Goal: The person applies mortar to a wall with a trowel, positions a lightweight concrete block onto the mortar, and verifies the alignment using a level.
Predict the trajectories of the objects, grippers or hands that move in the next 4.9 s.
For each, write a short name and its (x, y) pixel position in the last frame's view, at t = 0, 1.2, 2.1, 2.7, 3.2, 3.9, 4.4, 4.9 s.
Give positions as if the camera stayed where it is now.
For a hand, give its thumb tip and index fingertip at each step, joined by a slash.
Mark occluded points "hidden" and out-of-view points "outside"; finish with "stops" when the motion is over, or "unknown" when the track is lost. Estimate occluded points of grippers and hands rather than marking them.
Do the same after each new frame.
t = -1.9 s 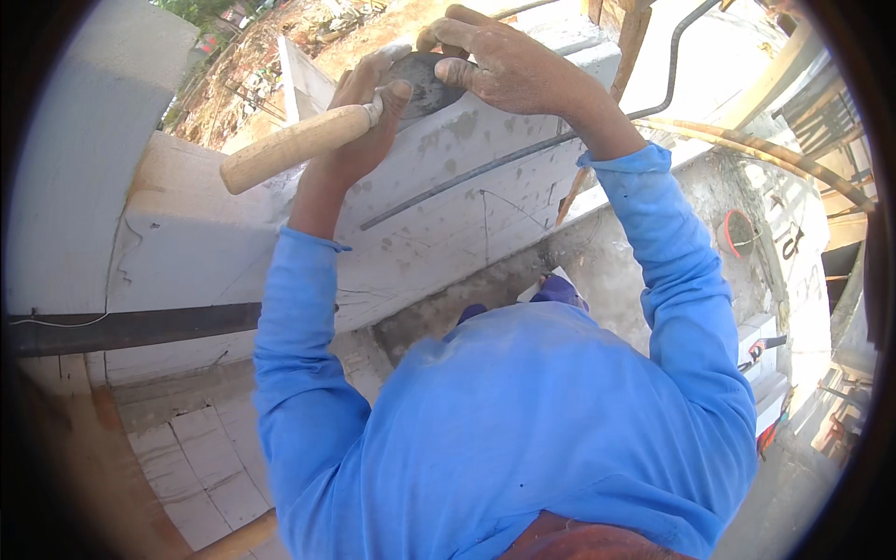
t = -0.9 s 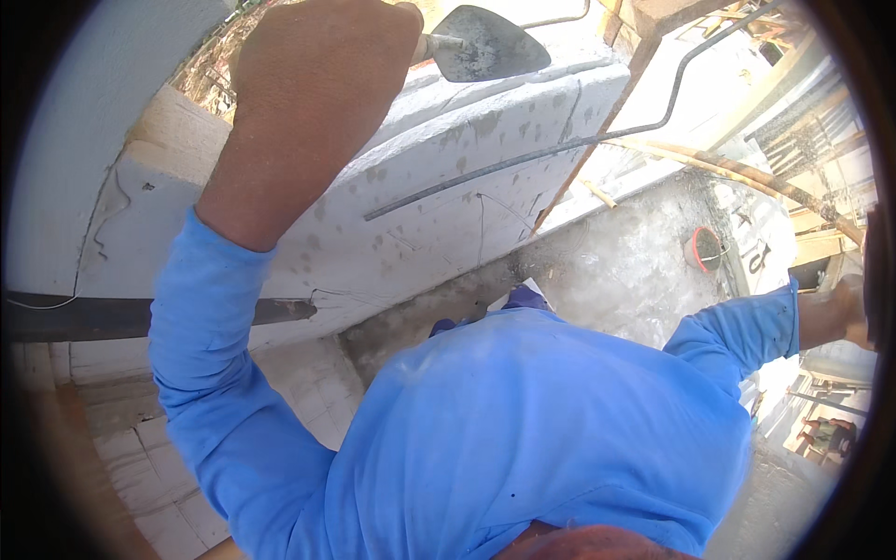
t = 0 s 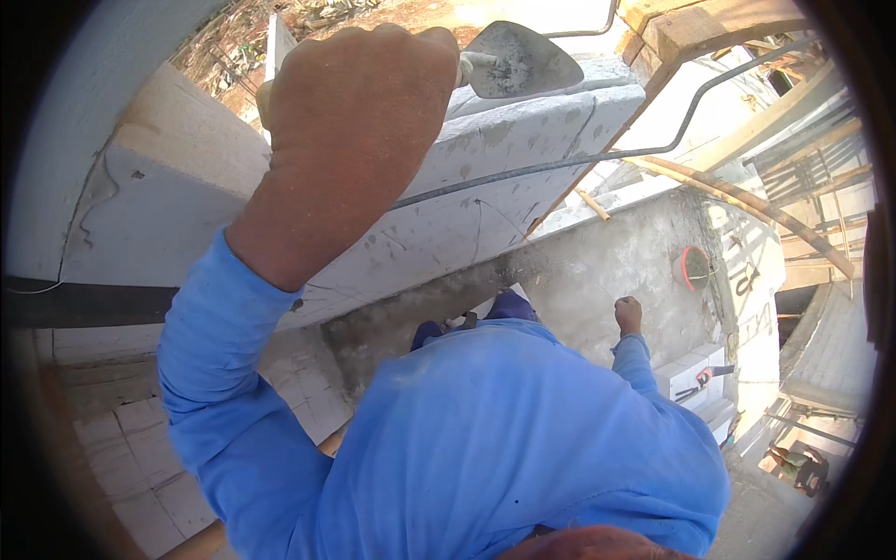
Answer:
metal trowel with wooden handle: (473, 62) (391, 76) (487, 68) (472, 66) (484, 4) (503, 19) (457, 14) (455, 24)
left hand: (390, 70)/(394, 72) (305, 143)/(324, 115) (436, 75)/(432, 79) (413, 69)/(408, 37) outside outside outside outside
right hand: (619, 302)/(617, 302) (590, 291)/(589, 293) (584, 312)/(583, 312) (560, 90)/(578, 35) (523, 19)/(507, 16) (500, 31)/(513, 32) (451, 24)/(469, 29) (454, 35)/(473, 41)

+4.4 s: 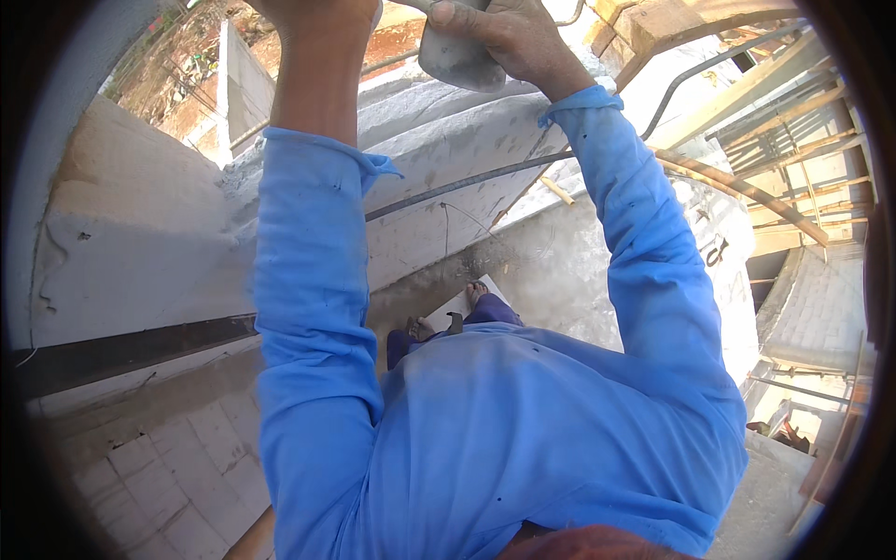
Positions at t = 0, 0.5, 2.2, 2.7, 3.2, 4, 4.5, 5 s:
metal trowel with wooden handle: (428, 14) (426, 24) (407, 21) (487, 2) (352, 26) (452, 16) (360, 41) (326, 62)
left hand: outside outside outside outside (375, 39)/(338, 17) (435, 39)/(414, 47) (346, 56)/(320, 66) outside
right hand: (422, 25)/(441, 29) (425, 37)/(445, 42) outside unknown

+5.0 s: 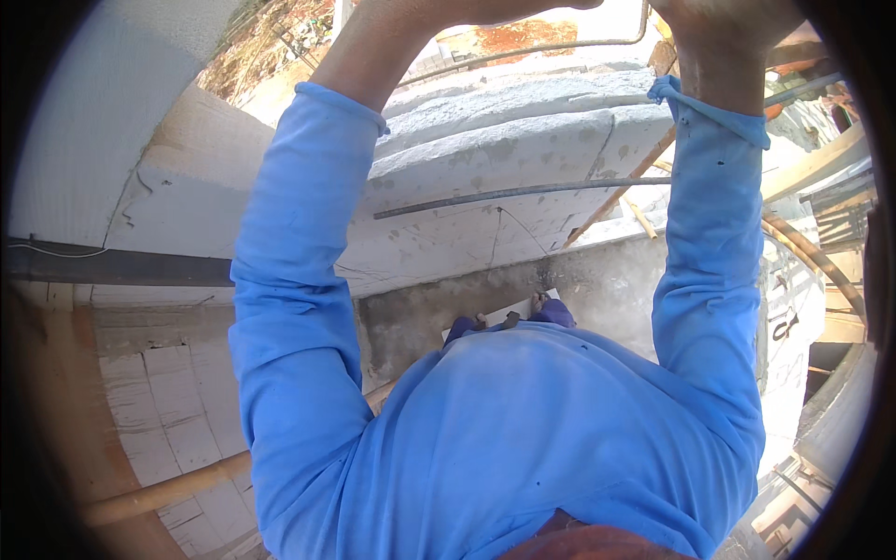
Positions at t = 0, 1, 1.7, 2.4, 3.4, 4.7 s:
metal trowel with wooden handle: (381, 63) (347, 86) (378, 94) (457, 38) (570, 44) (362, 117)
left hand: outside (329, 131)/(312, 126) (355, 138)/(363, 131) (418, 71)/(416, 70) (547, 60)/(543, 62) (381, 132)/(349, 146)

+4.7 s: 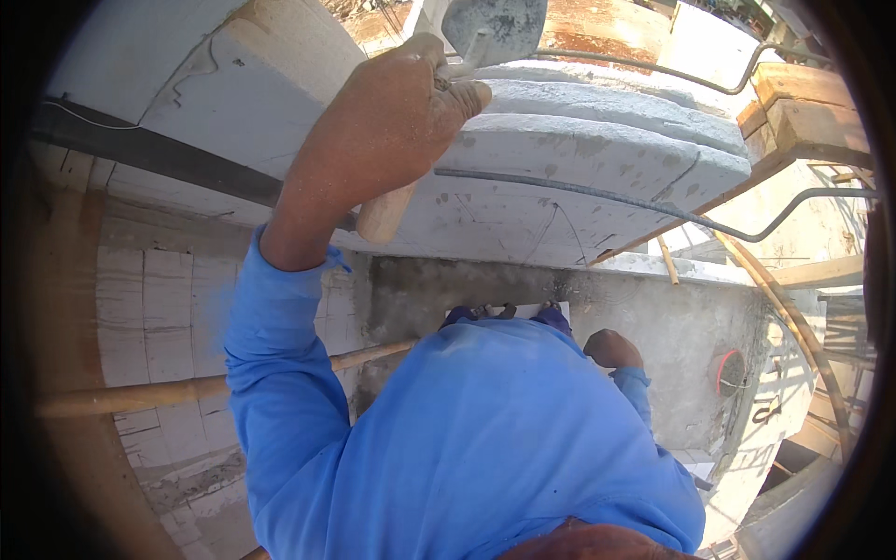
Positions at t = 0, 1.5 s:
metal trowel with wooden handle: (465, 67) (560, 52)
left hand: (483, 88)/(439, 93) (570, 45)/(562, 47)
right hand: (589, 349)/(588, 351) (660, 45)/(685, 38)

